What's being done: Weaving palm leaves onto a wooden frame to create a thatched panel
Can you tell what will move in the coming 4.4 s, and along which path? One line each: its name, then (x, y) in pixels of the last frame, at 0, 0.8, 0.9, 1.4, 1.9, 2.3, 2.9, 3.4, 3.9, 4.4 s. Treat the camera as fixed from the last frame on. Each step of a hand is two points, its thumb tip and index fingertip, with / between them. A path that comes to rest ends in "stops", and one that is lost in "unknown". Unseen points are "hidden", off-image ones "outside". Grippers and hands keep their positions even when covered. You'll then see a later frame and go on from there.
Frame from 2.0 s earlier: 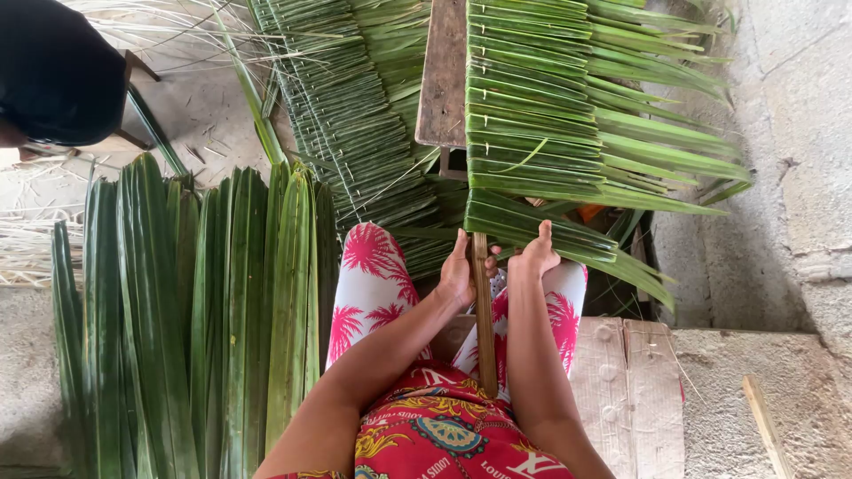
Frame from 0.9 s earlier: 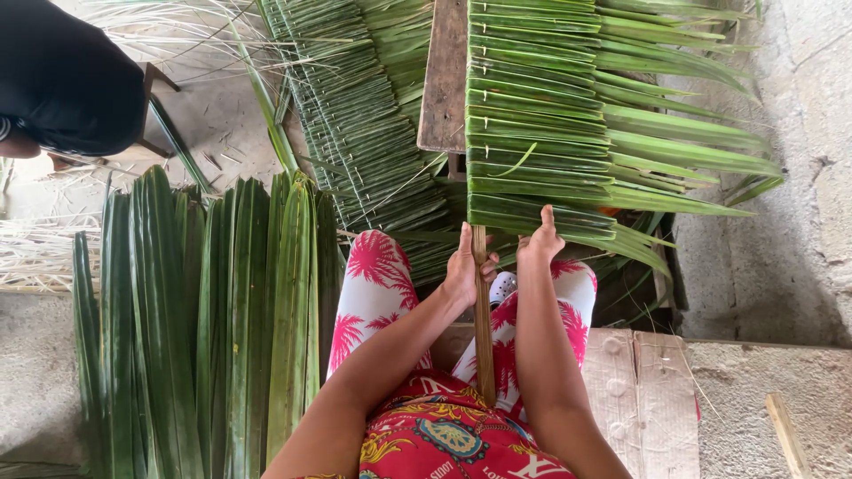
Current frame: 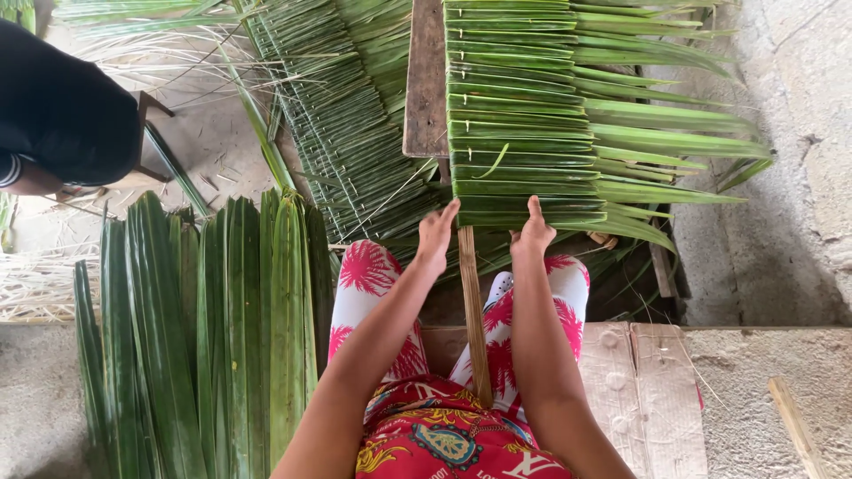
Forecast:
thin stitching strip: (495, 161) (495, 161) (495, 161) (496, 131) (466, 173) (472, 183) (474, 190) stops
left hand: (456, 199)/(450, 213) (467, 191)/(465, 201) (468, 191)/(466, 200) (486, 145)/(515, 132) (467, 172)/(471, 168) (471, 178)/(476, 176) (470, 184)/(475, 183) (473, 186)/(474, 182) (455, 184)/(454, 178) (460, 209)/(465, 205)
right hand: (536, 196)/(542, 217) (500, 195)/(500, 209) (500, 195)/(498, 208) (499, 194)/(502, 206) (497, 193)/(495, 207) (496, 193)/(495, 203) (495, 195)/(494, 204) stops

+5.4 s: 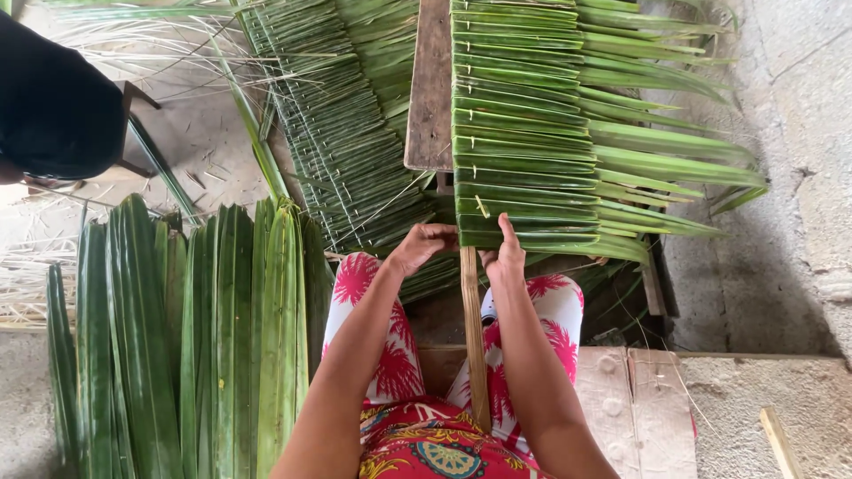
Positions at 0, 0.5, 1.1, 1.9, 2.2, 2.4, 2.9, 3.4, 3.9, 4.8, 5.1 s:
left hand: (450, 245)/(461, 230) (465, 242)/(462, 243) (467, 235)/(470, 233) (460, 236)/(460, 239) (461, 232)/(457, 241) (460, 232)/(457, 243) (457, 230)/(457, 242) (460, 234)/(458, 247) (459, 236)/(459, 245) (467, 242)/(466, 243) (470, 243)/(470, 239)

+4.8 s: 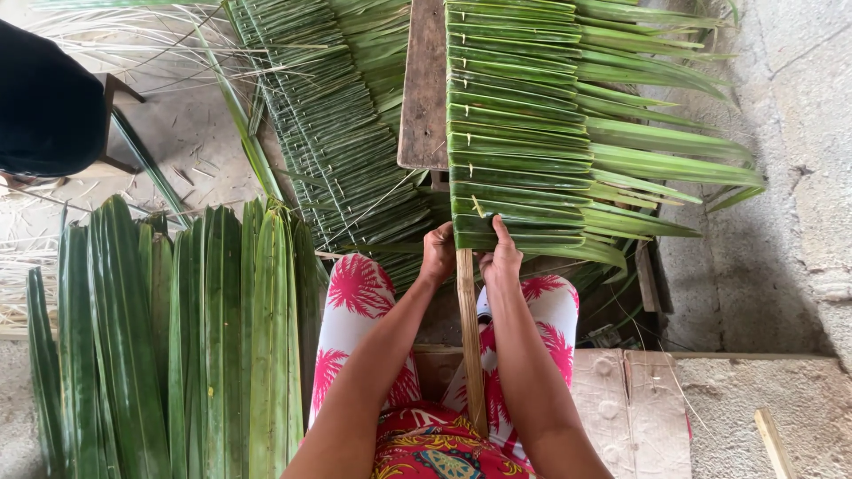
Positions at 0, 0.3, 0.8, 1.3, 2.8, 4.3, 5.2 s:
thatched palm panel on wooden stick: (520, 136) (520, 136) (521, 135) (520, 136) (518, 133) (514, 126) (511, 117)
folded green palm leaf: (524, 238) (524, 238) (524, 235) (526, 239) (524, 244) (522, 244) (498, 228)
thin stitching strip: (478, 208) (476, 206) (478, 205) (478, 212) (478, 259) (461, 233) (461, 233)
left hand: (470, 239)/(469, 240) (473, 239)/(473, 235) (462, 235)/(464, 223) (484, 226)/(481, 228) (482, 245)/(490, 262) (422, 287)/(425, 267) (448, 256)/(457, 267)
right hand: (497, 216)/(501, 235) (497, 217)/(504, 236) (496, 209)/(504, 232) (496, 212)/(497, 226) (492, 223)/(493, 242) (500, 213)/(513, 240) (501, 247)/(474, 260)

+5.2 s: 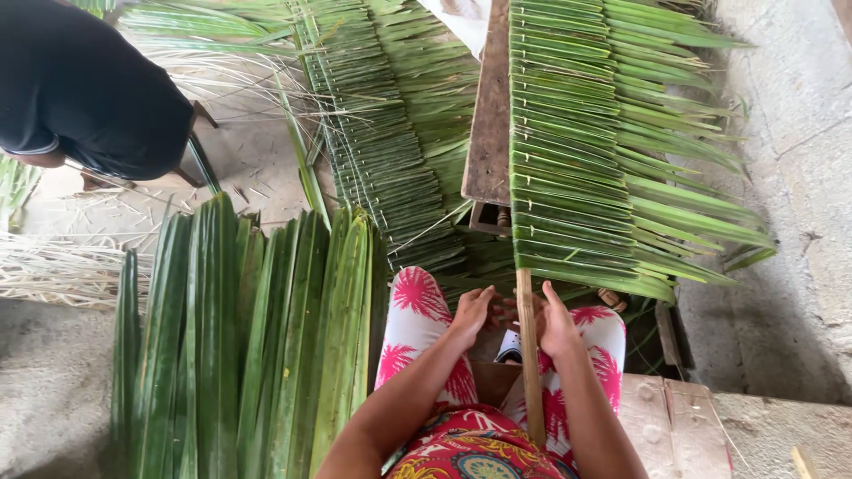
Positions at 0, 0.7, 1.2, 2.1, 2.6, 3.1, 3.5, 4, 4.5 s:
thatched palm panel on wooden stick: (570, 166) (569, 150) (565, 148) (514, 145) (457, 216) stops
narrow light green palm leaf: hidden hidden hidden hidden hidden hidden (317, 333) (257, 332) (353, 345)
left hand: (494, 284)/(500, 296) (512, 276)/(518, 288) (505, 274)/(510, 281) (497, 280)/(492, 282) (283, 314)/(282, 306) (309, 324)/(303, 324) (330, 332)/(320, 331) (266, 322)/(260, 327) (362, 322)/(353, 320)
right hand: (547, 281)/(517, 290) (528, 274)/(515, 283) (525, 272)/(515, 279) (515, 273)/(512, 263) (504, 241)/(500, 246) (503, 249)/(500, 250) (503, 250)/(500, 250) (500, 251)/(498, 251) (495, 249)/(497, 249)

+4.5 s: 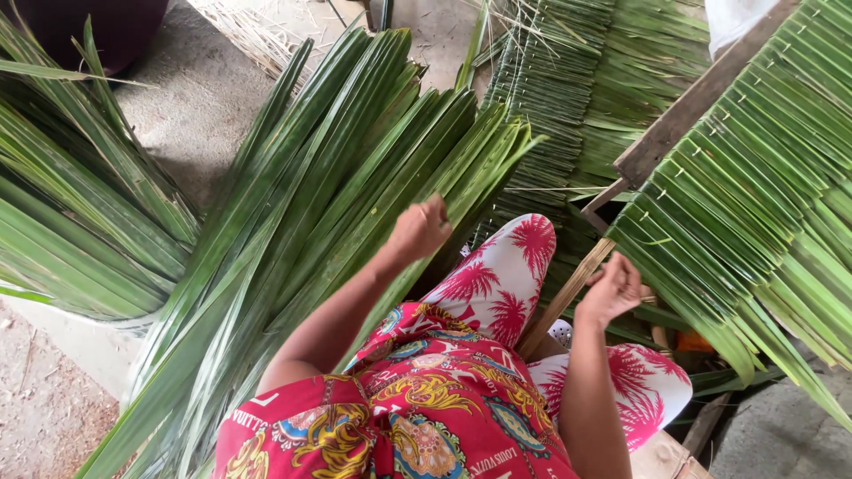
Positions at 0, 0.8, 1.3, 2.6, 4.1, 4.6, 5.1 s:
narrow light green palm leaf: (433, 239) (480, 219) stops
long green palm leaf bunch: hidden (406, 220) (398, 202) (410, 226) (422, 261) (425, 263) (446, 250)
left hand: (451, 227)/(444, 219) (433, 204)/(429, 207) (429, 172)/(422, 180) (454, 201)/(441, 196) (472, 219)/(468, 201) (477, 227)/(475, 207) (487, 230)/(493, 186)
right hand: (619, 252)/(620, 253) (641, 271)/(621, 265) (638, 263)/(621, 260) (568, 243)/(564, 237) (488, 222)/(474, 224) (482, 220)/(477, 227) (541, 204)/(536, 224)

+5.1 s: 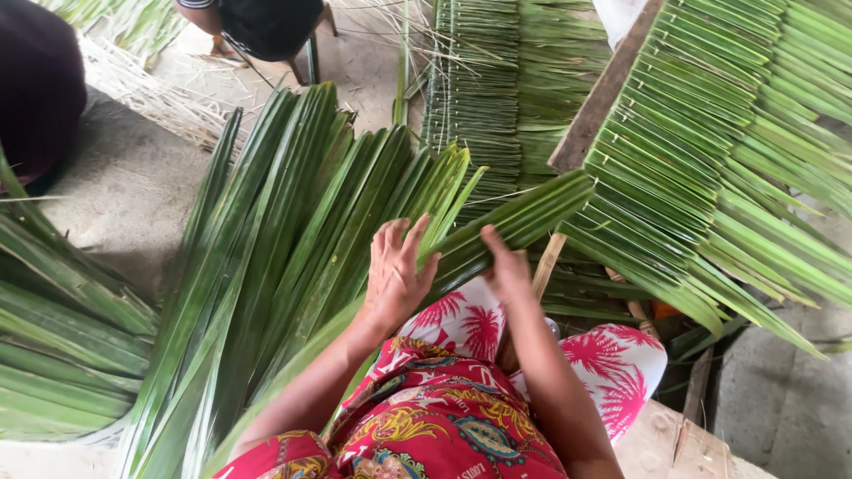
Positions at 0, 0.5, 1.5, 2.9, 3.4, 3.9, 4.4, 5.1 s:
thatched palm panel on wooden stick: (666, 153) (666, 153) (666, 153) (677, 184) (671, 193) stops
long green palm leaf bunch: (406, 282) (665, 226) (553, 276) (546, 254) (561, 235) (562, 248) (563, 241) (561, 241)
left hand: (435, 256)/(429, 215) (491, 274)/(491, 240) (539, 267)/(545, 259) (549, 273)/(548, 278) (517, 241)/(520, 246) (550, 244)/(562, 232) (554, 236)/(563, 224) (556, 230)/(558, 222)
right hand: (482, 219)/(485, 237) (764, 308)/(778, 316) (584, 292)/(586, 297) (606, 287)/(590, 296) (627, 281)/(613, 289) (608, 264)/(598, 273) (604, 249)/(587, 263) (601, 249)/(583, 262)

